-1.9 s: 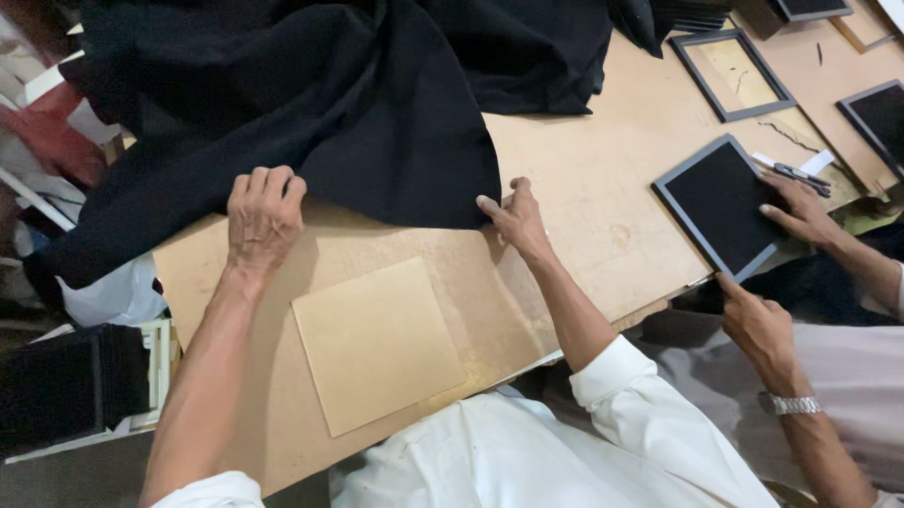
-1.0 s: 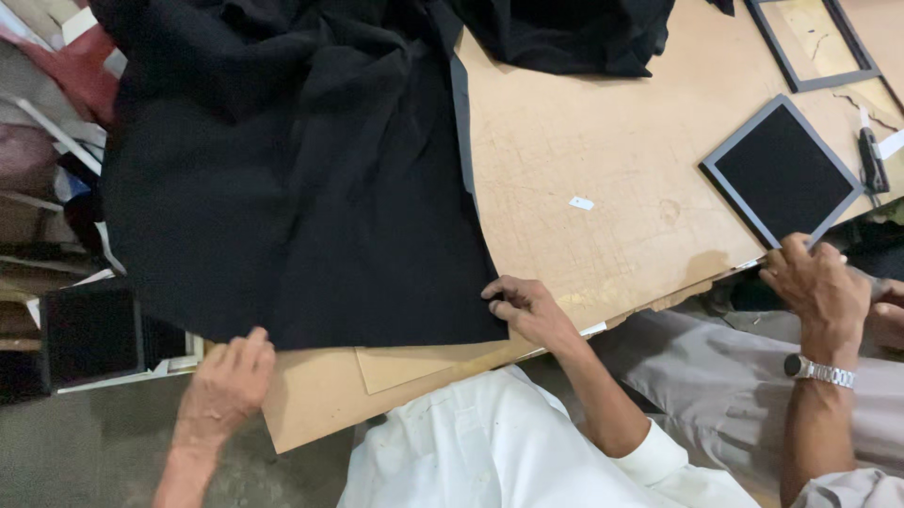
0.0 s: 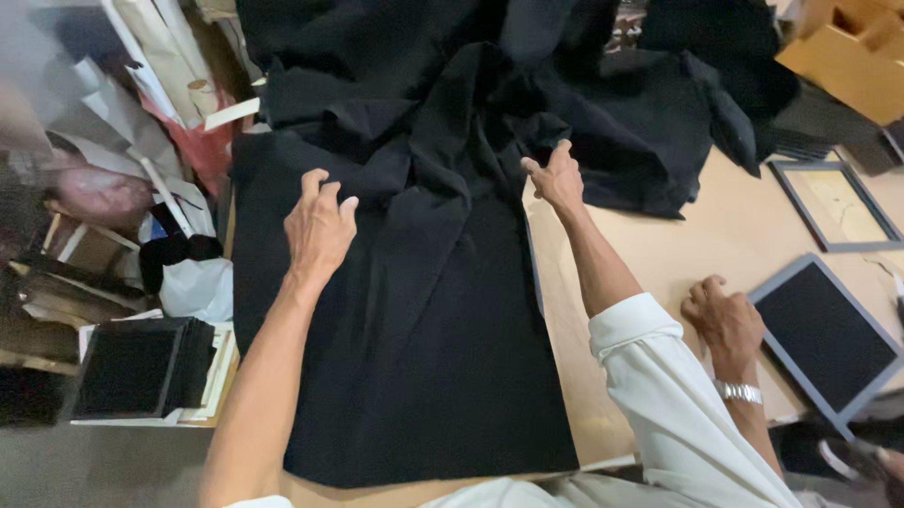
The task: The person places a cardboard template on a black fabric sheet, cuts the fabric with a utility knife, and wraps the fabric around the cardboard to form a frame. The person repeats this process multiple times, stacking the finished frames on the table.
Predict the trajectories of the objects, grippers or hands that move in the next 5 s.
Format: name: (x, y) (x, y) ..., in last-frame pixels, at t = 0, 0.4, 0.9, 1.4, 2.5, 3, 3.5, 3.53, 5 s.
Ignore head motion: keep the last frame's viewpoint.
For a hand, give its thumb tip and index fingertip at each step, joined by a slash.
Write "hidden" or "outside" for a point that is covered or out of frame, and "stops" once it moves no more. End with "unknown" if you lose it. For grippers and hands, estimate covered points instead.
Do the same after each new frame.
large black fabric sheet: (410, 268) (415, 250) (410, 226) (360, 210) stops
square tan cardboard template: (442, 424) (442, 424) (442, 424) (442, 424) (353, 441) (344, 398) (333, 349) (333, 346) (501, 291)
left hand: (355, 200)/(335, 182) (365, 141)/(326, 115) (298, 90)/(256, 52) (228, 336)/(195, 328) (351, 478)/(324, 440) unknown
right hand: (523, 160)/(558, 148) (524, 140)/(544, 132) (560, 129)/(607, 72) (585, 339)/(607, 324) (438, 486)/(425, 458) (527, 389)/(539, 374) (569, 370)/(584, 364) (572, 370)/(586, 365) (566, 337)/(568, 318)

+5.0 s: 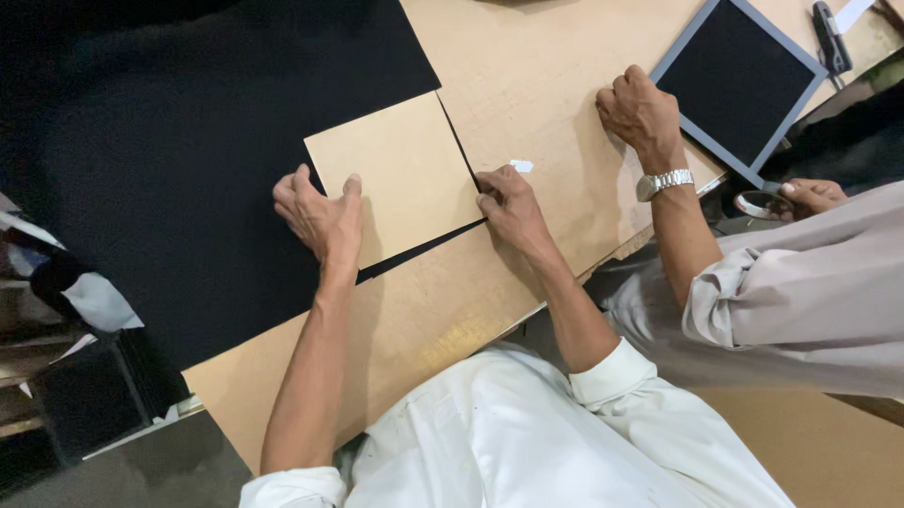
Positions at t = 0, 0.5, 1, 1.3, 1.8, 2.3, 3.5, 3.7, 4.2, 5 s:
square tan cardboard template: (395, 179) (395, 180) (394, 182) (393, 182) (394, 181) (393, 181) (370, 187) stops
small metal cutting blade: (521, 165) (521, 165) (521, 165) (521, 165) (521, 165) (515, 167) (363, 92) (288, 124) (265, 143) (262, 148)
left hand: (349, 185)/(309, 172) (353, 215)/(334, 211) (344, 213)/(336, 213) (342, 214)/(335, 215) (338, 214)/(330, 210) (326, 199)/(317, 184) (423, 217)/(360, 143) (415, 220)/(340, 142) (390, 214)/(352, 151) (383, 205)/(341, 150)
right hand: (483, 199)/(478, 177) (478, 186)/(474, 174) (475, 186)/(472, 176) (476, 185)/(472, 175) (476, 182)/(475, 171) (529, 176)/(526, 160) (382, 100)/(375, 93) (313, 120)/(301, 116) (291, 138)/(276, 140) (286, 143)/(273, 141)

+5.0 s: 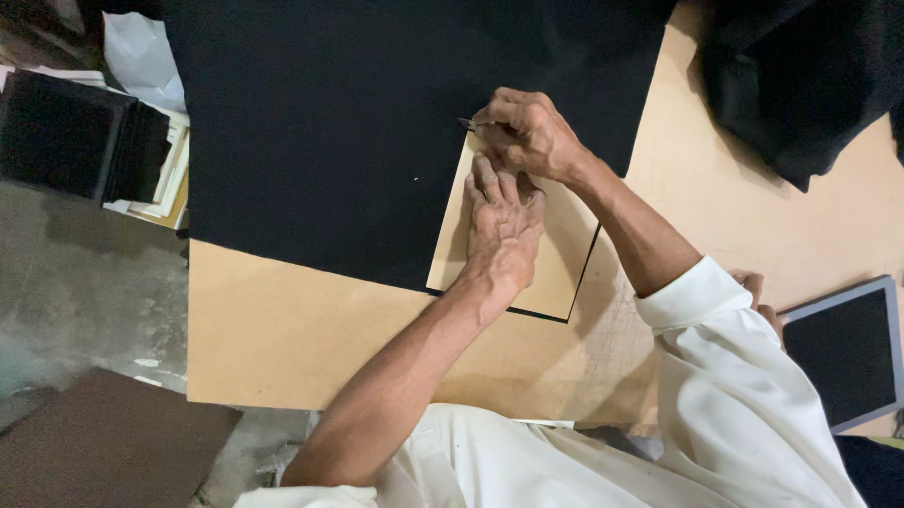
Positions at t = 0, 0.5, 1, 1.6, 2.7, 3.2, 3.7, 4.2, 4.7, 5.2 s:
small metal cutting blade: (466, 123) (464, 124) (463, 125) (596, 171) (435, 219) (524, 161) (489, 144) (474, 181) (460, 265) (448, 346)
left hand: (515, 249)/(524, 176) (515, 247)/(521, 180) (520, 260)/(525, 188) (529, 285)/(530, 180) (510, 249)/(538, 197) (511, 253)/(546, 200) (502, 253)/(547, 196) (501, 240)/(560, 179) (517, 240)/(567, 190) (477, 249)/(462, 206)
right hand: (487, 132)/(477, 120) (488, 131)/(478, 127) (491, 144)/(487, 131) (620, 187)/(612, 182) (784, 434)/(755, 414) (813, 441)/(775, 407) (488, 178)/(501, 170) (468, 205)/(472, 203) (429, 354)/(439, 336) (555, 330)/(585, 321)

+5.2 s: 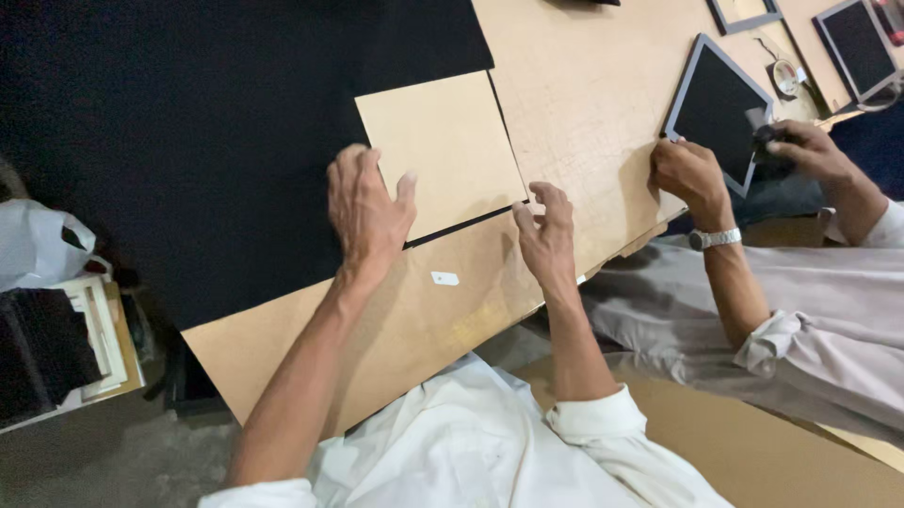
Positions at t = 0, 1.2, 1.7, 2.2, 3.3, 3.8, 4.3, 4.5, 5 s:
large black fabric sheet: (240, 113) (240, 113) (240, 113) (240, 113) outside outside outside (244, 35) (239, 97)
square tan cardboard template: (439, 155) (672, 175) (580, 271) (568, 241) (486, 221) (481, 216) (468, 230) (477, 222) (511, 188)
small black fabric square: hidden (517, 187) (595, 62) outside hidden hidden hidden hidden hidden
left hand: (414, 178)/(380, 152) (515, 218)/(510, 214) outside outside outside outside outside outside (371, 289)/(333, 247)
right hand: (514, 207)/(530, 186) (696, 243)/(696, 229) (652, 293)/(644, 281) (668, 179)/(656, 181) (624, 169)/(621, 169) (696, 150)/(697, 154) (531, 260)/(526, 246) (536, 254)/(533, 239) (564, 236)/(562, 223)

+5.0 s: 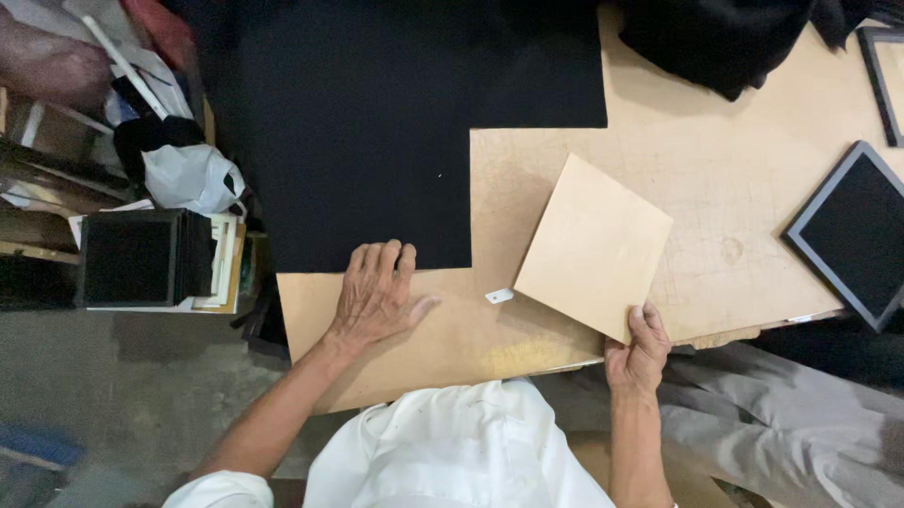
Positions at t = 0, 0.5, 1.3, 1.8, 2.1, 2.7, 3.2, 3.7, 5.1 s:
large black fabric sheet: (381, 113) (382, 143) (390, 101) (401, 95) (387, 150) (387, 150) (351, 146) (345, 142) (345, 138)
square tan cardboard template: (595, 247) (640, 220) (402, 243) (412, 240) (418, 219) stops
left hand: (432, 296)/(413, 250) (448, 298)/(436, 300) (345, 287)/(337, 264) (358, 285)/(348, 263) (368, 268)/(358, 248) stops
right hand: (637, 309)/(639, 296) (673, 295)/(670, 277) (611, 141)/(621, 145) (652, 82)/(654, 79) (626, 156)/(637, 154) (502, 329)/(503, 303) (539, 285)/(543, 281) (539, 289)/(546, 264) (517, 306)/(514, 294)

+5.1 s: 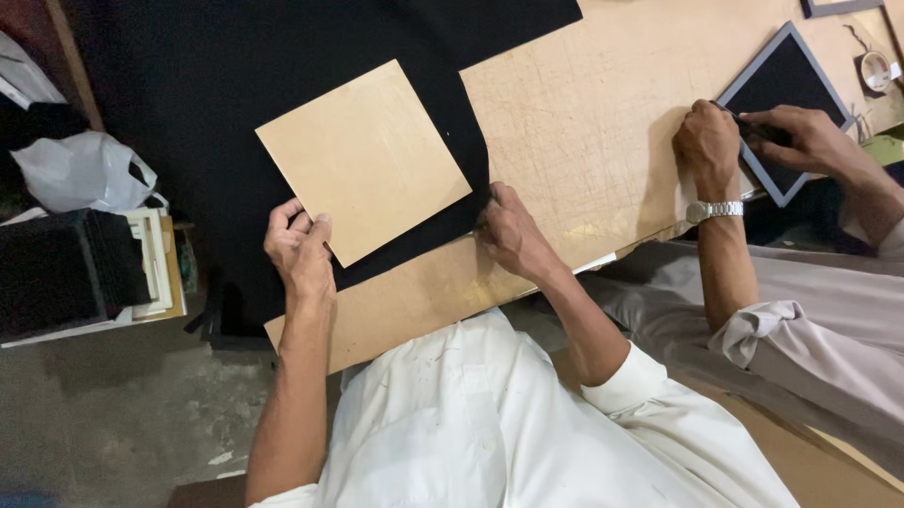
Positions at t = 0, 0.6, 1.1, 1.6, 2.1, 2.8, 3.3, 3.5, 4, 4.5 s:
large black fabric sheet: (261, 63) (291, 60) stops
square tan cardboard template: (364, 161) (407, 167) (408, 169) (409, 168) (410, 168) (408, 169) (414, 169) stops
small metal cutting blade: hidden (576, 224) (521, 221) hidden hidden hidden (550, 215) (581, 197) (537, 158) (327, 100)
left hand: (325, 217)/(307, 199) (360, 215)/(343, 195) (363, 221)/(347, 201) (366, 216)/(351, 199) (360, 220)/(346, 206) (352, 218)/(343, 208) (360, 211)/(343, 208) (359, 209)/(338, 204) (440, 182)/(386, 139) (462, 176)/(383, 118)
right hand: (491, 234)/(486, 222) (575, 232)/(577, 220) (533, 241)/(530, 227) (505, 241)/(507, 223) (518, 238)/(512, 214) (516, 235)/(517, 226) (559, 211)/(559, 205) (576, 203)/(581, 195) (539, 158)/(540, 146) (346, 98)/(334, 89)

